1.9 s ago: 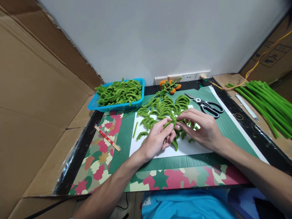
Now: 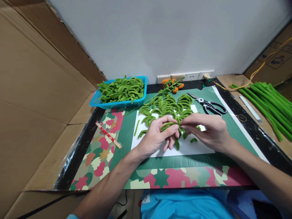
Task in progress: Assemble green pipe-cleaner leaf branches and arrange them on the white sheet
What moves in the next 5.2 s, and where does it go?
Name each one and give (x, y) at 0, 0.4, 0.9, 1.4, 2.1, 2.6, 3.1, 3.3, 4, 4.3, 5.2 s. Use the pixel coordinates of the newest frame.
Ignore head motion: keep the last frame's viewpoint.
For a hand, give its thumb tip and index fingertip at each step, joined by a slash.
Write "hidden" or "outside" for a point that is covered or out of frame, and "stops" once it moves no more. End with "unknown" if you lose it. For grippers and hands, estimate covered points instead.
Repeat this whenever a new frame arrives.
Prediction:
left hand: (182, 126)/(176, 126) (183, 130)/(175, 133) (185, 136)/(176, 138) (185, 129)/(178, 130) (182, 126)/(179, 125) (182, 125)/(179, 128) (184, 130)/(179, 132) (182, 127)/(178, 132) (183, 130)/(180, 135) (183, 134)/(179, 140) (176, 128)/(179, 134)
right hand: (184, 126)/(180, 127) (191, 129)/(181, 131) (185, 136)/(182, 139) (185, 130)/(181, 132) (181, 131)/(180, 137) (183, 131)/(183, 140) (185, 132)/(185, 141) (185, 131)/(183, 137) (185, 132)/(180, 129) (184, 136)/(181, 137) (175, 123)/(185, 131)

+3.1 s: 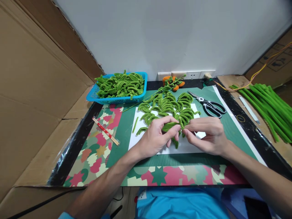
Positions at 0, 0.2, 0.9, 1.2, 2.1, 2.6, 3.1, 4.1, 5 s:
green pipe-cleaner leaf: (171, 127) (168, 125) (168, 128) (169, 129) (164, 128) (171, 126) (171, 125) (172, 127) (175, 132)
left hand: (184, 128)/(179, 130) (182, 125)/(178, 130) (183, 129)/(180, 134) (183, 133)/(179, 139) (176, 126)/(178, 133) (176, 126)/(180, 124) (185, 125)/(179, 128) (188, 125)/(181, 130) (183, 122)/(179, 133)
right hand: (185, 130)/(184, 139) (185, 129)/(182, 135) (185, 131)/(180, 127) (184, 134)/(180, 135) (176, 121)/(185, 129) (178, 122)/(189, 130) (184, 128)/(187, 135) (185, 127)/(188, 132) (187, 126)/(186, 131)

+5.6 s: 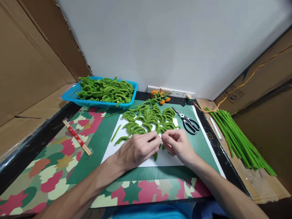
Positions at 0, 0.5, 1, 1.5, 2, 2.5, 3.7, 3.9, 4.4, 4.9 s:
green pipe-cleaner leaf: (159, 139) (152, 147) (151, 144) (157, 142) (153, 143) (152, 141) (154, 139) (160, 140) stops
left hand: (159, 142)/(159, 147) (161, 136)/(158, 145) (163, 143)/(157, 144) (161, 138)/(159, 146) (165, 143)/(158, 146) (161, 139)/(162, 140) (162, 139)/(159, 146) (161, 136)/(155, 148) (165, 138)/(160, 150) (165, 143)/(160, 158)
right hand: (160, 134)/(166, 146) (164, 140)/(162, 144) (160, 138)/(161, 147) (164, 140)/(160, 143) (163, 139)/(162, 146) (164, 136)/(162, 143) (167, 134)/(170, 145) (168, 134)/(170, 142) (168, 132)/(169, 140) (165, 132)/(163, 139)

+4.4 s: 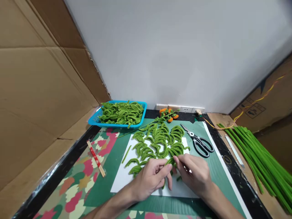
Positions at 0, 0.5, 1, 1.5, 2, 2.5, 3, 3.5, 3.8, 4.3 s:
green pipe-cleaner leaf: (170, 162) (170, 163) (177, 161) (183, 161) (186, 152) (181, 152) (177, 159) (172, 166) (170, 169) (167, 167)
left hand: (174, 163)/(170, 176) (175, 169)/(171, 184) (175, 164)/(169, 173) (188, 168)/(181, 181) (186, 154)/(178, 155) (150, 116)/(143, 125) (167, 133)/(165, 145) (170, 171)/(163, 180) (170, 172)/(159, 186) (167, 162)/(168, 158)
right hand: (178, 157)/(178, 166) (175, 156)/(173, 164) (179, 152)/(178, 157) (182, 159)/(181, 155) (188, 151)/(188, 145) (182, 149)/(182, 145) (179, 157)/(178, 153) (172, 165)/(171, 162) (173, 167)/(172, 167) (171, 168)/(168, 161)

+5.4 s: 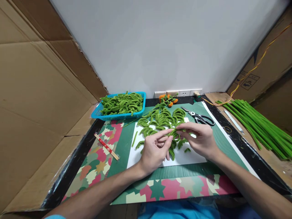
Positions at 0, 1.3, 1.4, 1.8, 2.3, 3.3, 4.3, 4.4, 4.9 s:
green pipe-cleaner leaf: (173, 134) (188, 144) (186, 146) (184, 149) (186, 144) stops
left hand: (176, 137)/(175, 132) (173, 142)/(176, 142) (167, 138)/(170, 139) (145, 127)/(148, 129) (130, 116)/(132, 115) (127, 113)/(130, 112) (131, 116)/(134, 115) (133, 115)/(136, 115) (136, 118)/(138, 117)
right hand: (179, 132)/(176, 130) (196, 144)/(193, 141) (195, 146)/(192, 144) (192, 152)/(186, 147) (189, 155)/(185, 148) (186, 148)/(180, 148) (232, 108)/(231, 109) (234, 110)/(231, 111) (233, 112)/(232, 112)

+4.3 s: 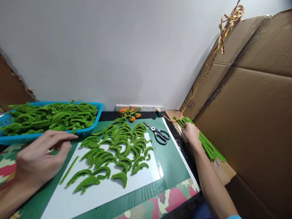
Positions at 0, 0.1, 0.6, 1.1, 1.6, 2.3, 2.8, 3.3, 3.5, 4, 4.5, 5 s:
long green pipe cleaner: hidden hidden hidden hidden hidden (174, 134) (142, 150) (148, 141) (153, 138) (153, 129) (146, 137) (144, 140)
left hand: (73, 140)/(78, 139) (76, 140)/(81, 139) (80, 143)/(85, 142) (79, 143)/(86, 142) (77, 143)/(85, 142) (91, 148)/(101, 138) (110, 162)/(109, 145) (106, 152)/(108, 156) (116, 159)/(116, 167) (133, 166)/(132, 177) (138, 186)/(135, 199) (139, 198)/(129, 211)
right hand: (184, 128)/(184, 128) (186, 129)/(184, 129) (185, 131)/(185, 130) (188, 130)/(188, 132) (188, 127)/(189, 130) (156, 135)/(153, 132) (140, 151)/(133, 149) (150, 142)/(151, 155) (154, 140)/(144, 143) (152, 142)/(146, 135) (145, 152)/(139, 145) (138, 156)/(136, 144)

